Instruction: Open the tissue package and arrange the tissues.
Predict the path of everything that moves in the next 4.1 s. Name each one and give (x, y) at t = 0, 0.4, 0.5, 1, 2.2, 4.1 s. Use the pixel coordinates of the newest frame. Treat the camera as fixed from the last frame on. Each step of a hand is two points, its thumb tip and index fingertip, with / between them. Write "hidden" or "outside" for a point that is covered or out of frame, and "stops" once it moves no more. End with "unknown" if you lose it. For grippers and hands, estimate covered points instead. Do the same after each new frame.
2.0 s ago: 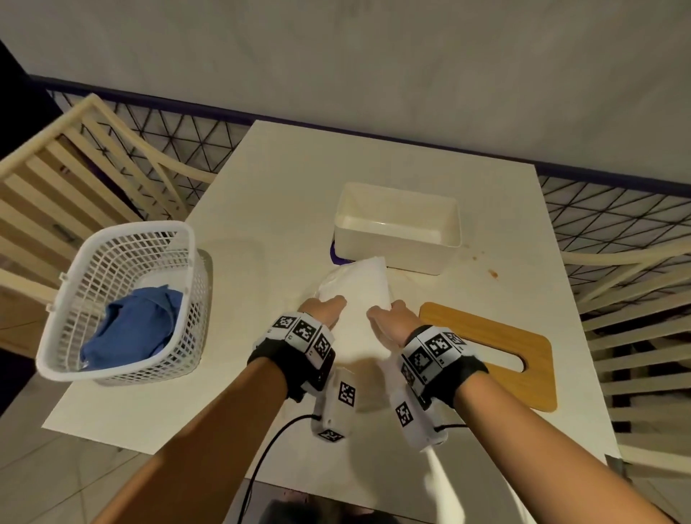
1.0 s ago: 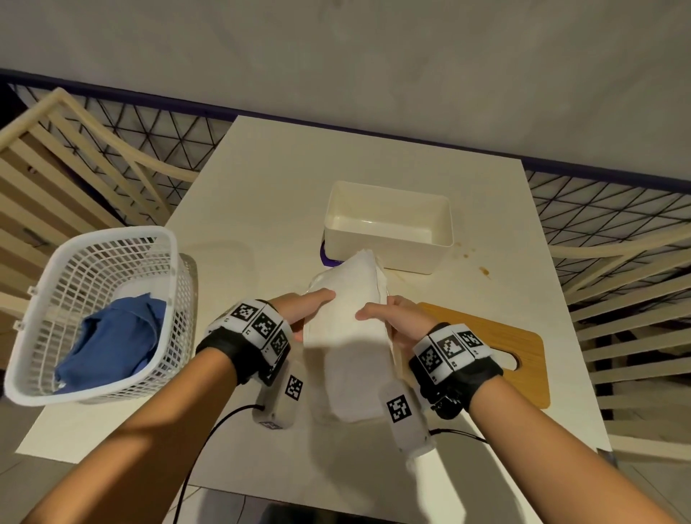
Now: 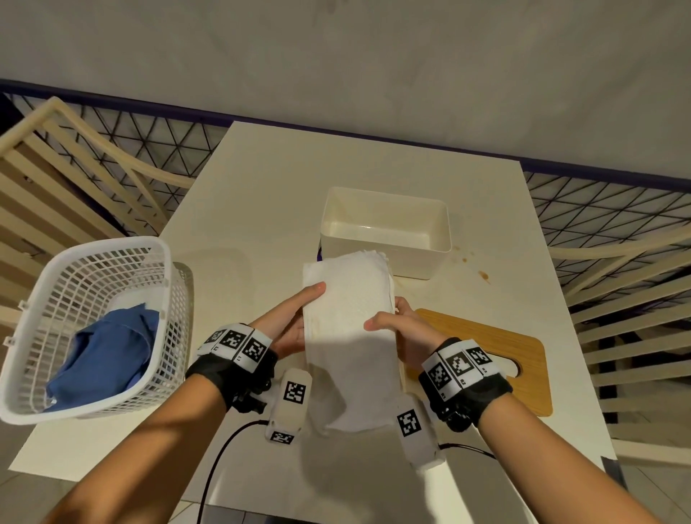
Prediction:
stack of white tissues: (352, 338) (359, 341) (358, 343) (351, 344) (350, 347) (384, 225)
left hand: (328, 286)/(336, 298) (349, 310)/(357, 296) (352, 312)/(360, 294) (351, 298)/(357, 251) (356, 326)/(359, 308) (354, 219)/(337, 223)
right hand: (359, 331)/(372, 303) (368, 331)/(368, 306) (367, 338)/(364, 310) (370, 347)/(376, 299) (352, 351)/(377, 295) (411, 230)/(427, 226)

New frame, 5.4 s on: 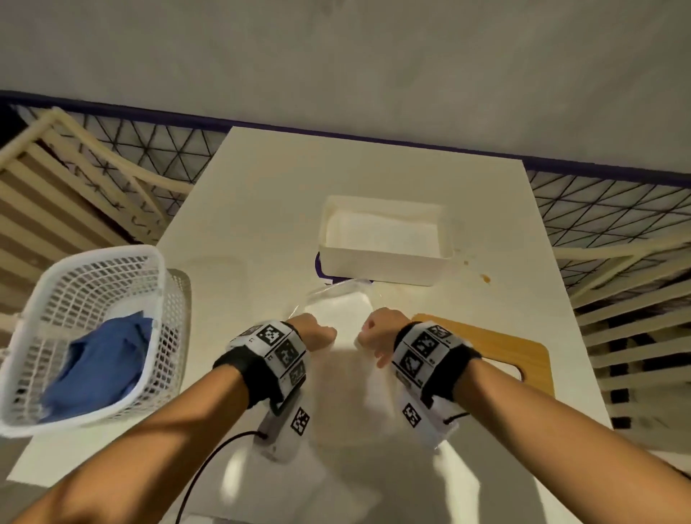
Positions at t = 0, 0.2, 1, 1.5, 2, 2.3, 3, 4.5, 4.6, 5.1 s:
stack of white tissues: (345, 362) (347, 357) (337, 361) (333, 356) (333, 363) (333, 360) (331, 350) (385, 228) (382, 232) (374, 238)
left hand: (333, 334)/(319, 343) (329, 335)/(314, 341) (331, 303)/(318, 333) (325, 300)/(322, 330) (309, 293)/(326, 318) (324, 299)/(331, 312) (325, 323)/(333, 303) (337, 226)/(326, 217) (334, 231)/(322, 219) (326, 229)/(310, 216)
right hand: (360, 338)/(363, 341) (361, 329)/(375, 327) (336, 337)/(358, 329) (338, 334)/(359, 327) (340, 358)/(334, 330) (338, 343)/(342, 298) (384, 279)/(364, 297) (425, 224)/(444, 219) (420, 228)/(440, 221) (422, 246)/(439, 216)

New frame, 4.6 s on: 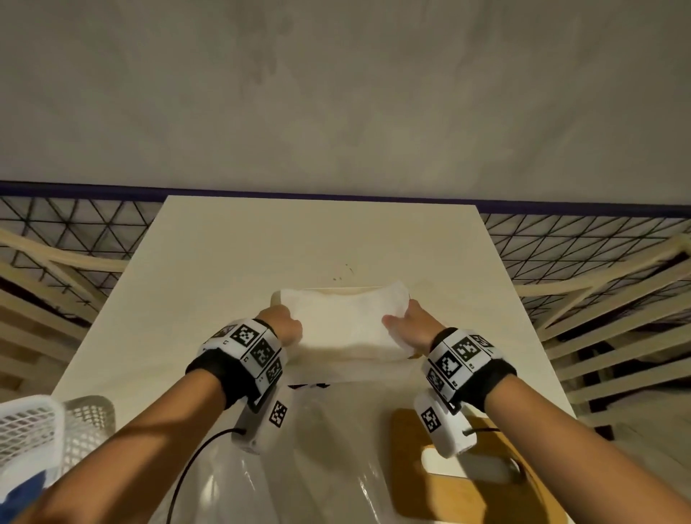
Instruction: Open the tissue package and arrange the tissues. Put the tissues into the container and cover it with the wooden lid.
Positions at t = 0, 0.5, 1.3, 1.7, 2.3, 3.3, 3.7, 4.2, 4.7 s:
stack of white tissues: (344, 322) (336, 334) (335, 337) (340, 341) stops
wooden lid with slot: (471, 465) (471, 465) (471, 465) (471, 465) (494, 468) (337, 333) (334, 348) stops
left hand: (289, 328)/(275, 310) (278, 330)/(260, 311) (295, 361)/(292, 333) (408, 389)/(399, 370) (437, 475)/(429, 474) (260, 356)/(260, 322) (262, 364)/(255, 341) (269, 319)/(269, 318) (265, 323)/(267, 319)
right hand: (387, 315)/(406, 298) (391, 337)/(404, 296) (373, 358)/(365, 324) (499, 407)/(500, 386) (539, 481)/(561, 473) (416, 341)/(416, 316) (408, 338)/(410, 340) (405, 318)/(402, 324) (400, 317)/(401, 321)

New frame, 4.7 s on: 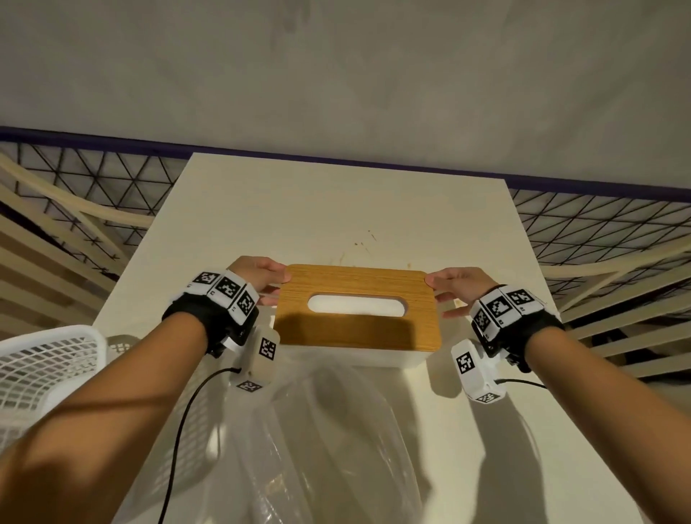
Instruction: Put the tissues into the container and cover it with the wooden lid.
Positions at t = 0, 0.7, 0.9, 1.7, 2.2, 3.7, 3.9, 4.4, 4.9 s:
stack of white tissues: (356, 306) (356, 306) (356, 306) (356, 306) (356, 306) (356, 306) (382, 305) (364, 308) (364, 313)
left hand: (290, 278)/(292, 274) (280, 327)/(283, 315) (281, 327)/(286, 317) (353, 300)/(342, 303) (372, 313)/(355, 323) (357, 297)/(358, 311) (374, 300)/(373, 311) (362, 302)/(361, 295) (362, 318)/(371, 303)
right hand: (423, 281)/(424, 285) (425, 333)/(428, 309) (425, 333)/(429, 309) (428, 297)/(436, 290) (412, 299)/(403, 297) (406, 301)/(407, 293) (416, 301)/(421, 268) (374, 310)/(371, 306) (380, 315)/(378, 315)

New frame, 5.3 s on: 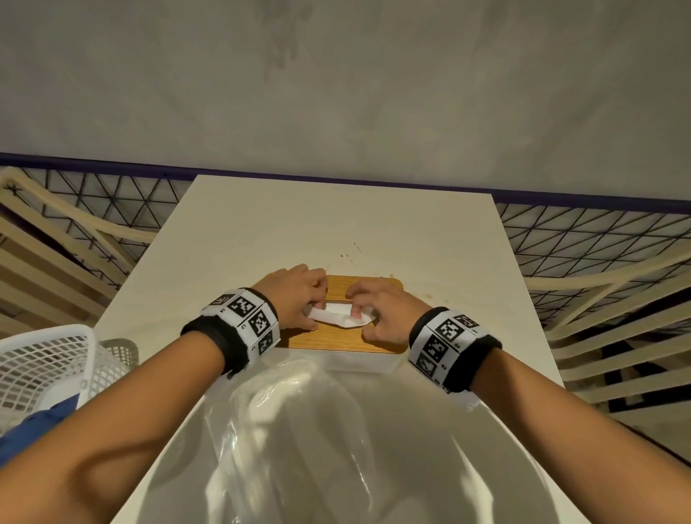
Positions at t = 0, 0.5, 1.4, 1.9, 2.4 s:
stack of white tissues: (339, 316) (338, 310) (337, 301) (308, 275) (316, 269)
wooden lid with slot: (337, 312) (337, 312) (337, 312) (298, 284) (306, 280)
white rectangular container: (338, 359) (338, 359) (338, 359) (309, 328) (317, 320)
left hand: (322, 323)/(320, 308) (305, 307)/(303, 293) (265, 315)/(262, 298) (236, 306)/(237, 291) (246, 296)/(245, 283)
right hand: (361, 329)/(353, 319) (370, 321)/(371, 313) (406, 318)/(413, 303) (363, 306)/(375, 289) (371, 301)/(381, 286)

